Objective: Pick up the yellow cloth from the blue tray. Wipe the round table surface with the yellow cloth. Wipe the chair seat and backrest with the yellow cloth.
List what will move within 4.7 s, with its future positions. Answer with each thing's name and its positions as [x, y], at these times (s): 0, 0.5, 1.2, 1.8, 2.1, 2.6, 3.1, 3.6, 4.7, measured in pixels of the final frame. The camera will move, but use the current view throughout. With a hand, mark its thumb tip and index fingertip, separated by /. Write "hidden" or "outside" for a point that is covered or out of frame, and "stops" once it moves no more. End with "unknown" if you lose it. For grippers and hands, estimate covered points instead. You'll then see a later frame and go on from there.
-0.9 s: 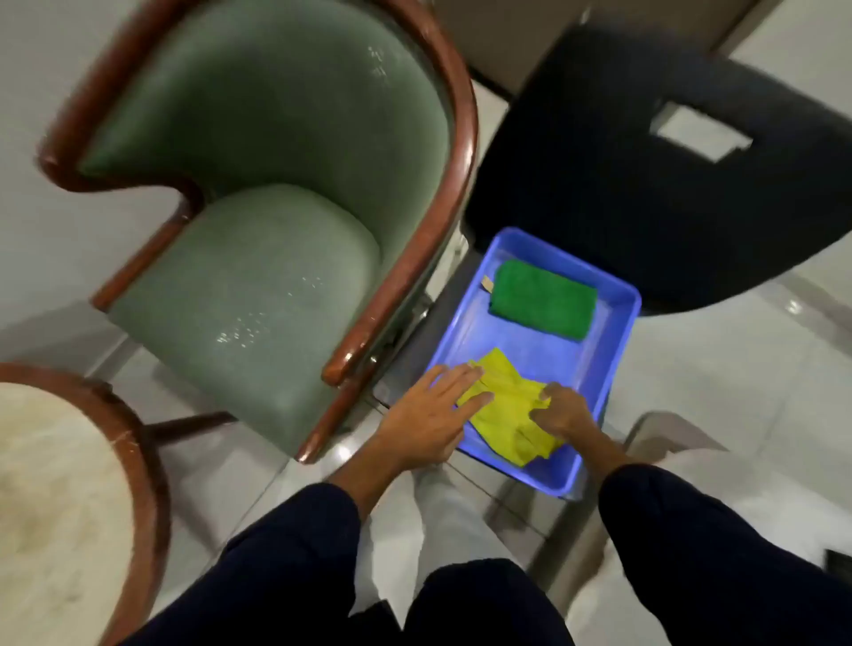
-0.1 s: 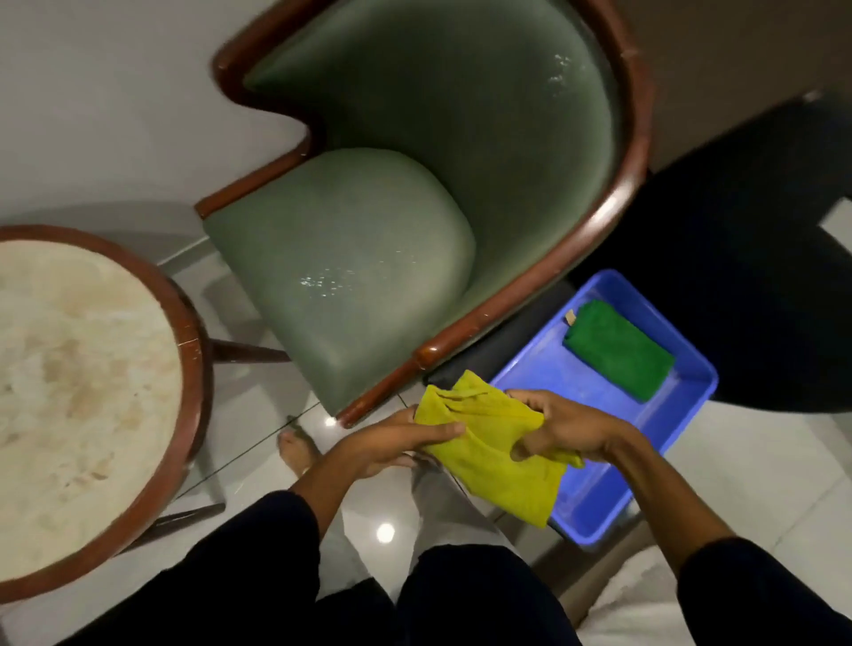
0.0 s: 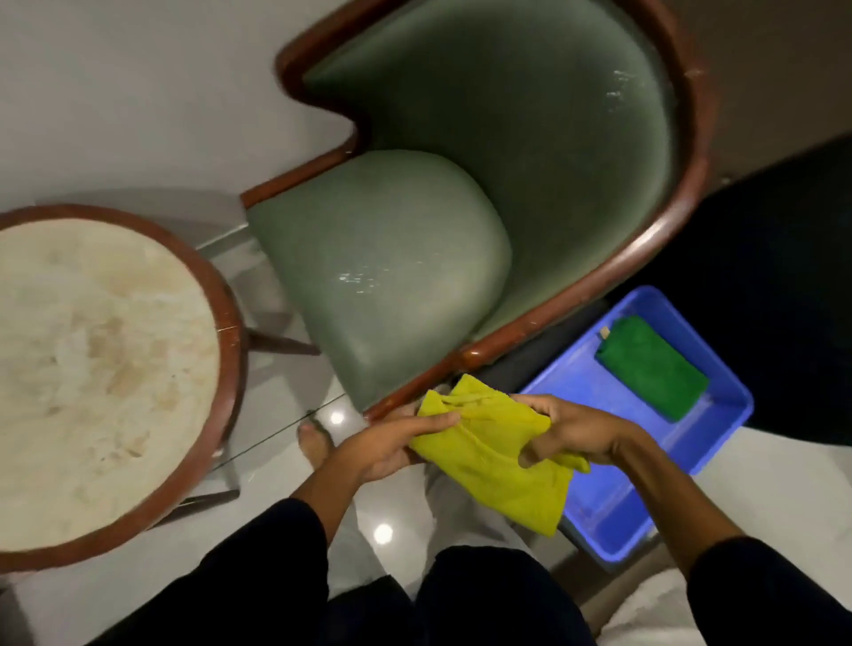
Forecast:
yellow cloth: [495, 450] [187, 368] [115, 315] [256, 316] [377, 291] [462, 276] [321, 322] [430, 281] [554, 167]
left hand: [452, 421]/[450, 403] [144, 394]/[140, 409] [78, 383]/[65, 364] [207, 306]/[200, 285] [249, 285]/[235, 264] [253, 285]/[239, 268] [244, 280]/[228, 259] [249, 275]/[234, 258] [527, 195]/[533, 175]
right hand: [510, 460]/[482, 423] [224, 348]/[238, 311] [100, 334]/[104, 293] [275, 303]/[270, 277] [349, 302]/[374, 273] [439, 261]/[471, 259] [311, 360]/[294, 335] [387, 277]/[416, 266] [589, 133]/[627, 84]

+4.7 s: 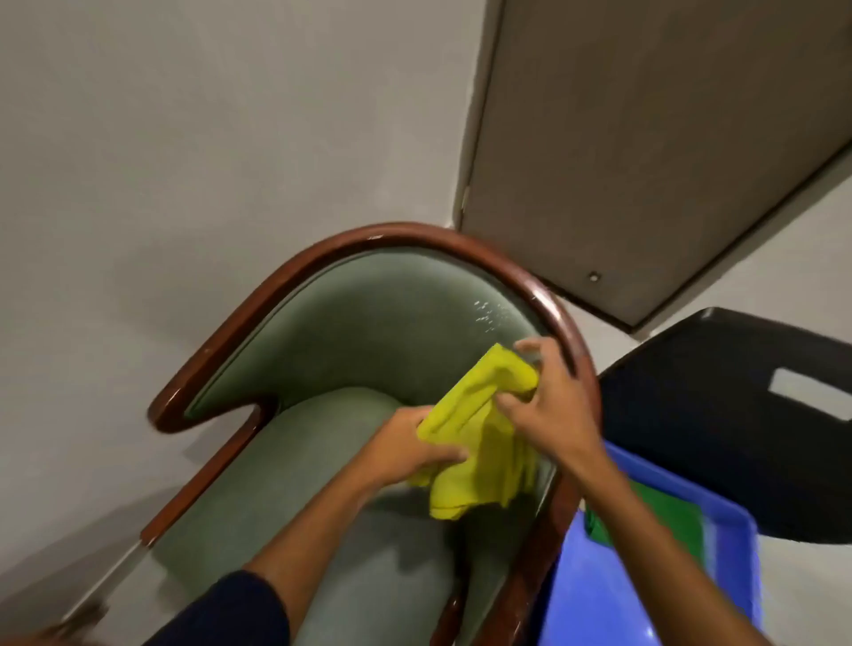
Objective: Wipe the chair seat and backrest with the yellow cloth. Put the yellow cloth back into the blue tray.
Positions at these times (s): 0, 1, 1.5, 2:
yellow cloth: [479, 433] [330, 263] [498, 331] [496, 555]
left hand: [465, 461]/[462, 437] [310, 365]/[248, 297] [302, 373]/[248, 305] [474, 577]/[469, 618]
right hand: [496, 395]/[510, 349] [330, 296]/[311, 255] [495, 357]/[495, 314] [488, 525]/[494, 511]

